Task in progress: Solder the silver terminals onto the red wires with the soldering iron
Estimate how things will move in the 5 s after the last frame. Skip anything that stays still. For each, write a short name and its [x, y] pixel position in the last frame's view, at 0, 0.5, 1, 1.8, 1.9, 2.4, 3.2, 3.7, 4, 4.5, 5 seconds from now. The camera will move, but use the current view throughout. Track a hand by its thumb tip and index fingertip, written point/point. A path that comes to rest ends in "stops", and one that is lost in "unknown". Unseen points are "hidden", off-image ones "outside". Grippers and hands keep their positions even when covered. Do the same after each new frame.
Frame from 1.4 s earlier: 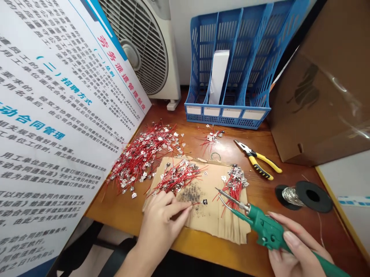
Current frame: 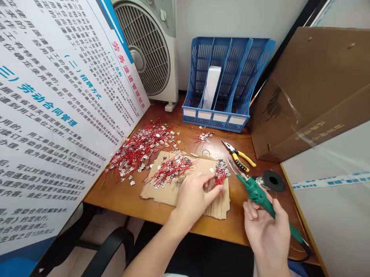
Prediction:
green soldering iron: [267, 205] [262, 204] [263, 206] [263, 205] [264, 205] [263, 205] [263, 206] [262, 205] [262, 205] [262, 206] [251, 215]
red wire with silver terminal: hidden hidden hidden [174, 158] [175, 160] [185, 190] [179, 192] [178, 192] [178, 193] [179, 196] [186, 189]
left hand: [216, 185]/[215, 179] [172, 174]/[173, 170] [175, 169]/[177, 169] [175, 163]/[174, 166] [176, 166]/[175, 170] [184, 191]/[182, 194] [174, 193]/[179, 193] [173, 192]/[178, 194] [171, 193]/[177, 194] [172, 195]/[179, 194] [179, 190]/[185, 183]
right hand: [271, 194]/[261, 196] [265, 194]/[257, 190] [265, 195]/[255, 189] [265, 195]/[255, 188] [265, 194]/[255, 188] [266, 195]/[256, 189] [266, 196]/[255, 188] [265, 197]/[254, 188] [265, 196]/[253, 188] [264, 196]/[253, 188] [245, 206]/[236, 195]

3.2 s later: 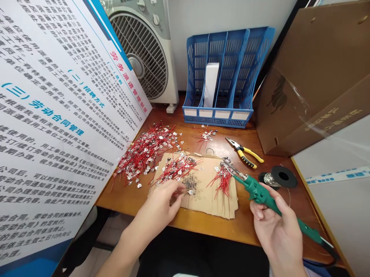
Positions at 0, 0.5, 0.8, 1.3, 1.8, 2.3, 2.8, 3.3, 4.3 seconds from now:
green soldering iron: [273, 204] [272, 203] [272, 203] [272, 204] [260, 214] [251, 216] [248, 215] stops
red wire with silver terminal: [185, 192] [184, 192] [184, 194] [185, 197] [191, 189] stops
left hand: [180, 194]/[185, 193] [178, 193]/[184, 194] [177, 194]/[183, 195] [178, 196]/[185, 195] [185, 191]/[190, 184] stops
right hand: [275, 193]/[264, 186] [275, 194]/[262, 185] [274, 193]/[261, 185] [273, 193]/[261, 185] [253, 205]/[243, 193] [238, 207]/[234, 198] [235, 207]/[232, 199] [236, 207]/[231, 199] [235, 204]/[228, 199]

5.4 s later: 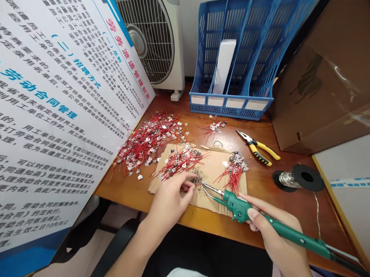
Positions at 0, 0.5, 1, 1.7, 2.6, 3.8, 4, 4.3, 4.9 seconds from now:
green soldering iron: [258, 217] [259, 216] [259, 215] [259, 215] [259, 216] [261, 217] [262, 217] [264, 217] [278, 213]
right hand: [247, 206]/[237, 197] [247, 204]/[238, 195] [248, 204]/[238, 195] [247, 205]/[238, 196] [247, 206]/[238, 196] [247, 207]/[241, 198] [248, 207]/[241, 198] [250, 206]/[243, 196] [267, 202]/[258, 192]

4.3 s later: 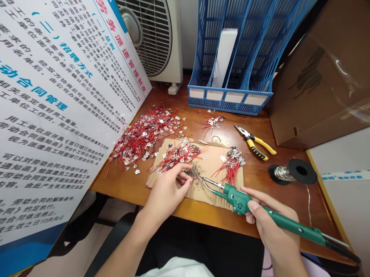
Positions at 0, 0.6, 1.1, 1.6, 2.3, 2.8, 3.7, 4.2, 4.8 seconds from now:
green soldering iron: [259, 209] [273, 205] [281, 203] [288, 199] stops
red wire with silver terminal: [194, 178] [196, 178] [196, 177] [197, 180] [229, 167] hidden hidden hidden hidden
red wire with silver terminal: hidden hidden hidden hidden hidden hidden [174, 147] [164, 144] [188, 173]
left hand: [188, 179]/[192, 171] [189, 179]/[193, 171] [187, 179]/[192, 175] [187, 182]/[191, 181] [228, 173]/[229, 162] [171, 159]/[174, 157] [170, 149]/[172, 151] [160, 147]/[162, 150] [181, 174]/[182, 179]
right hand: [246, 199]/[239, 190] [263, 194]/[254, 185] [274, 194]/[263, 182] [289, 190]/[273, 181] [306, 189]/[287, 189] [297, 188]/[283, 185] [297, 188]/[282, 183] stops

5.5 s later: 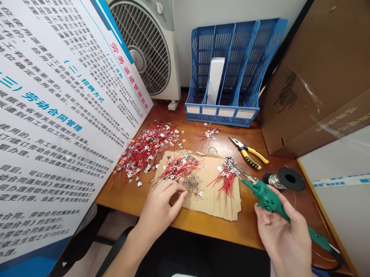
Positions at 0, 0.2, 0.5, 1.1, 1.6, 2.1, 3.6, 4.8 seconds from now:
green soldering iron: [280, 206] [280, 207] [281, 207] [272, 214] [256, 220] [254, 220] [254, 221] hidden
red wire with silver terminal: [194, 192] [194, 194] [194, 206] [194, 191] stops
left hand: [182, 191]/[184, 196] [183, 194]/[186, 197] [188, 197]/[188, 201] [186, 191]/[189, 194] stops
right hand: [282, 197]/[270, 188] [281, 198]/[270, 188] [280, 198]/[268, 188] [265, 204]/[256, 192] [242, 210]/[236, 201] stops

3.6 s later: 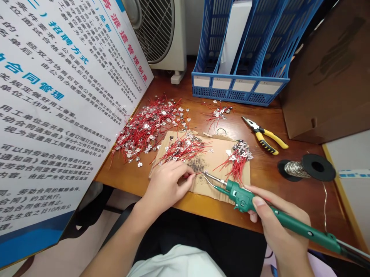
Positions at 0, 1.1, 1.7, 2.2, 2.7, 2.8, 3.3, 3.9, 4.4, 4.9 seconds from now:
green soldering iron: [264, 209] hidden [260, 217] [264, 212] [267, 208] [268, 206] [268, 208] [267, 210] stops

